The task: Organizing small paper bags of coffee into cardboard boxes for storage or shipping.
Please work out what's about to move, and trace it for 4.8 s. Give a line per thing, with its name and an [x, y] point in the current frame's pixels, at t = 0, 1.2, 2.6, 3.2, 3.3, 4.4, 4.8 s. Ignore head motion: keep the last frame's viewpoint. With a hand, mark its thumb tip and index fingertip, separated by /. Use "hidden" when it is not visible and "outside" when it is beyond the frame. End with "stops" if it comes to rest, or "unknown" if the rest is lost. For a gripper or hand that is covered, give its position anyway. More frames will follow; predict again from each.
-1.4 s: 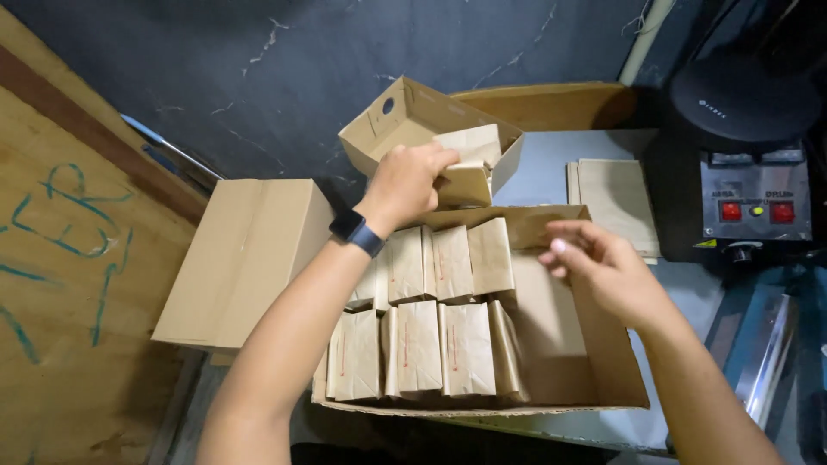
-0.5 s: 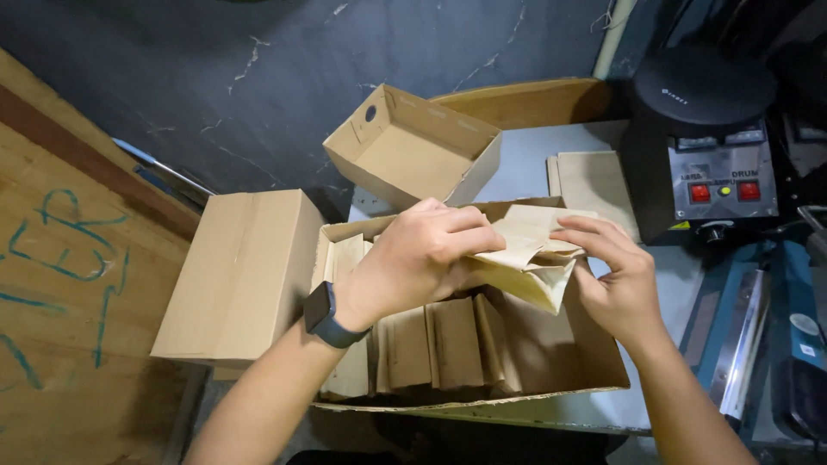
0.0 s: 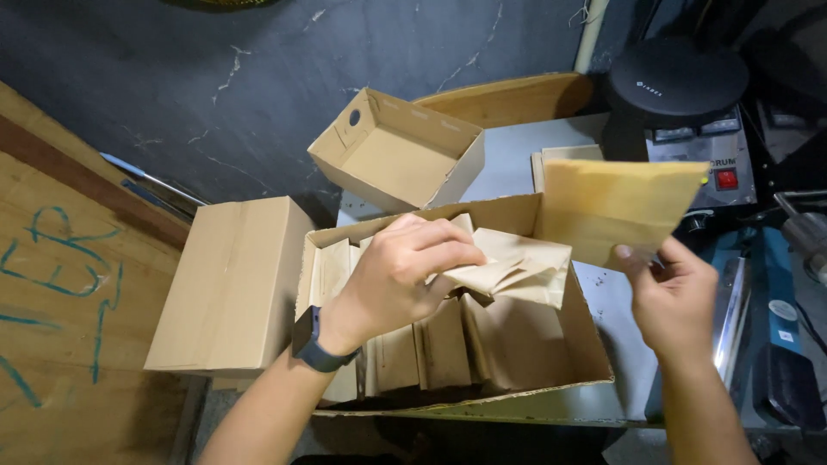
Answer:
brown paper bag: [514, 269] [561, 222] [541, 303] [532, 352] [534, 341] [571, 284] [561, 292]
brown paper bag: [618, 213] [693, 285] [678, 294] [635, 323] [637, 321] [696, 309] [668, 308]
left hand: [444, 261]/[476, 263] [503, 241]/[529, 227] [475, 307]/[532, 307] [475, 370]/[528, 321] [495, 363]/[526, 320] [552, 285]/[548, 261] [527, 268]/[520, 219]
right hand: [621, 247]/[621, 233] [678, 324]/[647, 310] [679, 323]/[633, 319] [638, 333]/[607, 341] [647, 337]/[591, 325] [679, 332]/[642, 310] [666, 329]/[630, 325]

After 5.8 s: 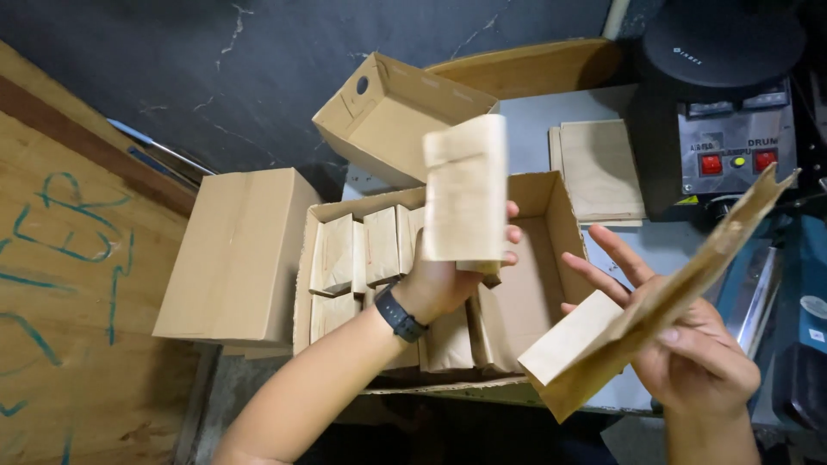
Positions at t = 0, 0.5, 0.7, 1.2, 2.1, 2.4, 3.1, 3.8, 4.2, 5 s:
brown paper bag: [467, 194] [520, 219] [530, 235] [539, 260] [501, 234] [500, 235] [494, 213] hidden hidden [488, 209]
brown paper bag: [659, 304] [670, 278] [687, 255] [683, 245] [711, 238] [713, 243] [643, 227] [533, 238] [542, 252] [576, 244]
left hand: [462, 203]/[504, 194] [483, 212]/[469, 146] [497, 213]/[502, 146] [527, 218]/[524, 191] [560, 276]/[552, 272] [537, 284]/[538, 282] [517, 284]/[520, 263] [509, 289]/[516, 256] [505, 290]/[524, 249] [506, 278]/[506, 254]
right hand: [662, 332]/[623, 312] [683, 323]/[633, 277] [703, 305]/[658, 249] [696, 297]/[678, 275] [712, 301]/[705, 277] [709, 302]/[701, 280] [646, 280]/[642, 266] [577, 285]/[592, 216] [561, 281]/[540, 257] [567, 261]/[572, 238]

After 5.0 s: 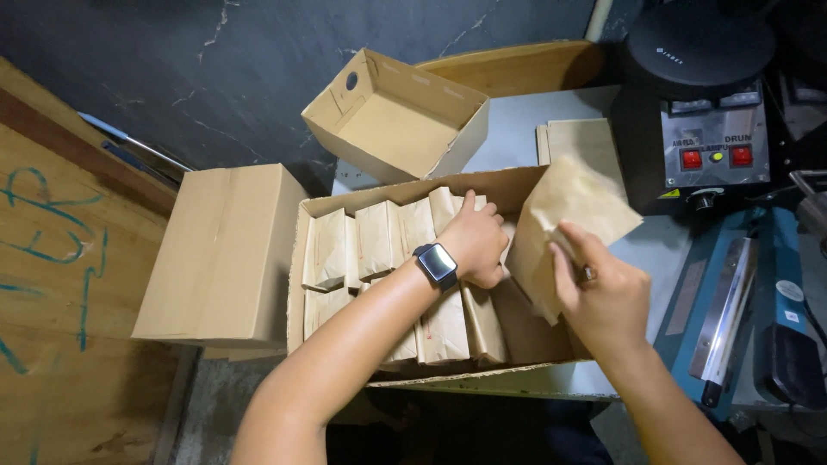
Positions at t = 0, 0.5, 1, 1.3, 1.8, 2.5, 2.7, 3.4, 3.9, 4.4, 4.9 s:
brown paper bag: [476, 203] [475, 203] [476, 207] [474, 207] [476, 207] [474, 203] [475, 203] [493, 243] [493, 245] [492, 243] [473, 231]
brown paper bag: [562, 232] [542, 259] [531, 292] [529, 295] [515, 295] [525, 316] [527, 289] [512, 225] [511, 231] [509, 236] [505, 228]
left hand: [494, 269]/[493, 247] [491, 272]/[494, 248] [493, 274]/[500, 247] [494, 274]/[499, 247] [493, 276]/[499, 248] [487, 271]/[488, 246] [483, 267]/[491, 244] [489, 267]/[493, 232] [485, 270]/[498, 219] [482, 270]/[498, 214] [429, 280]/[428, 232]
right hand: [554, 249]/[559, 227] [536, 288]/[553, 264] [548, 287]/[524, 247] [539, 284]/[546, 252] [500, 309]/[534, 311] [562, 310]/[530, 302] [536, 282]/[534, 289] [529, 220]/[523, 220] [515, 243]/[518, 215] [519, 267]/[517, 234] [513, 262]/[526, 215]

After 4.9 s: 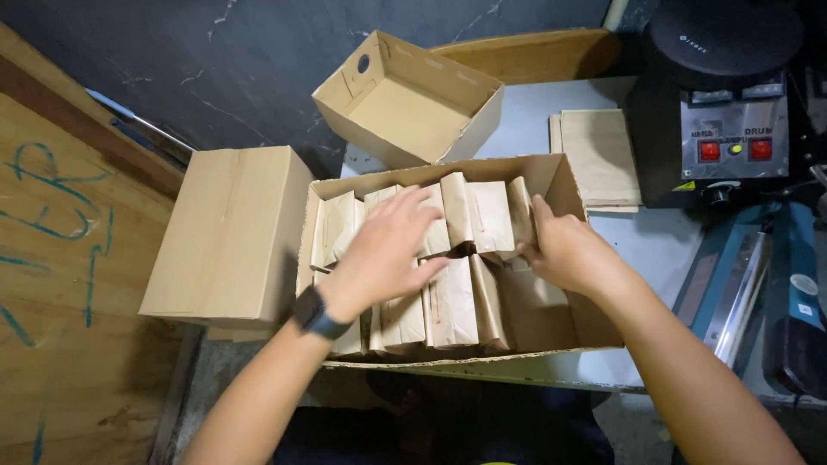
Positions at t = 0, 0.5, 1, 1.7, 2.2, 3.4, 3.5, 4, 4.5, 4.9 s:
large open cardboard box of paper bags: [455, 265] [455, 265] [457, 266] [460, 270] [461, 274] [458, 294] [458, 293] [455, 282] [453, 283] [447, 276]
small open shoebox with round hole: [408, 102] [408, 102] [408, 102] [408, 102] [408, 102] [408, 102] [408, 102] [419, 105] [430, 99] [443, 108]
left hand: [441, 266]/[442, 218] [331, 310]/[312, 272] [349, 365]/[322, 306] [337, 358]/[307, 297] [306, 303]/[334, 286] [316, 165]/[329, 150] [334, 146]/[347, 134] [352, 130]/[371, 131] [386, 145]/[396, 147] [412, 154]/[412, 156]
right hand: [526, 252]/[541, 205] [515, 254]/[516, 207] [526, 256]/[537, 203] [580, 280]/[585, 229] [600, 274]/[567, 267] [577, 238]/[572, 213] [577, 239]/[573, 212] [582, 240]/[581, 211] [582, 241]/[579, 210] [580, 232]/[573, 203]

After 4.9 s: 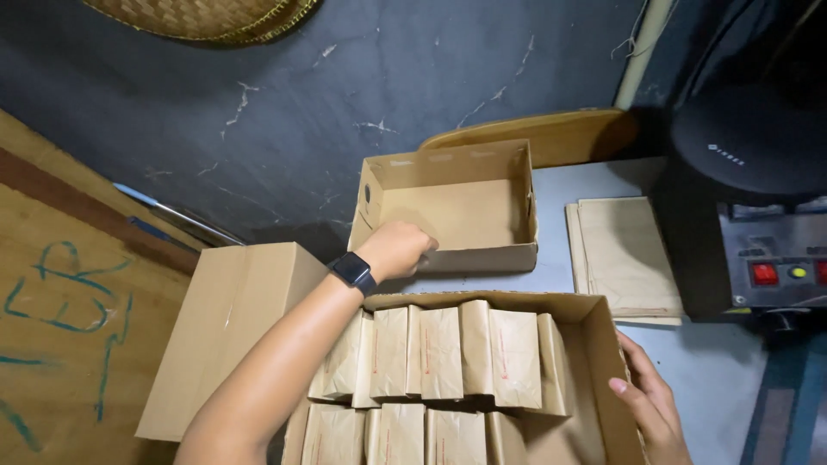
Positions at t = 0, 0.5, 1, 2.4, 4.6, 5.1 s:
large open cardboard box of paper bags: [463, 394] [460, 419] [454, 420] [445, 377] [464, 452] [441, 397]
teal heat sealer: [788, 407] [788, 407] [788, 407] [788, 407] outside [784, 450]
left hand: [418, 257]/[417, 258] [396, 287]/[394, 250] outside/[305, 447] [286, 464]/[319, 420] [763, 266]/[687, 223] unknown
right hand: [615, 378]/[603, 329] [624, 414]/[609, 363] outside/[633, 459] outside/[627, 457] outside outside

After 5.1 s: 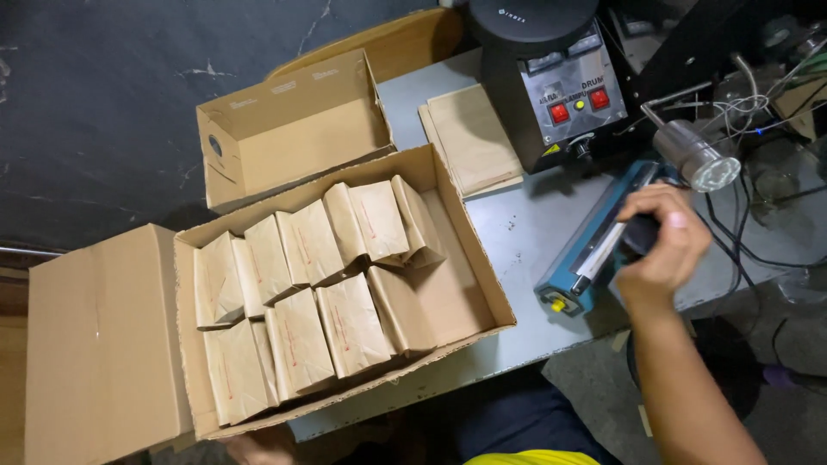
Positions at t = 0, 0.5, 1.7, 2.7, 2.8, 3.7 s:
large open cardboard box of paper bags: [343, 295] [341, 292] [363, 282] [369, 288] [373, 288] [375, 278]
teal heat sealer: [605, 242] [601, 227] [579, 184] [572, 189] stops
right hand: [675, 218]/[625, 219] [556, 305]/[606, 232] [497, 242]/[543, 171] [539, 293]/[503, 273] [542, 294]/[504, 277] [536, 282]/[496, 280]

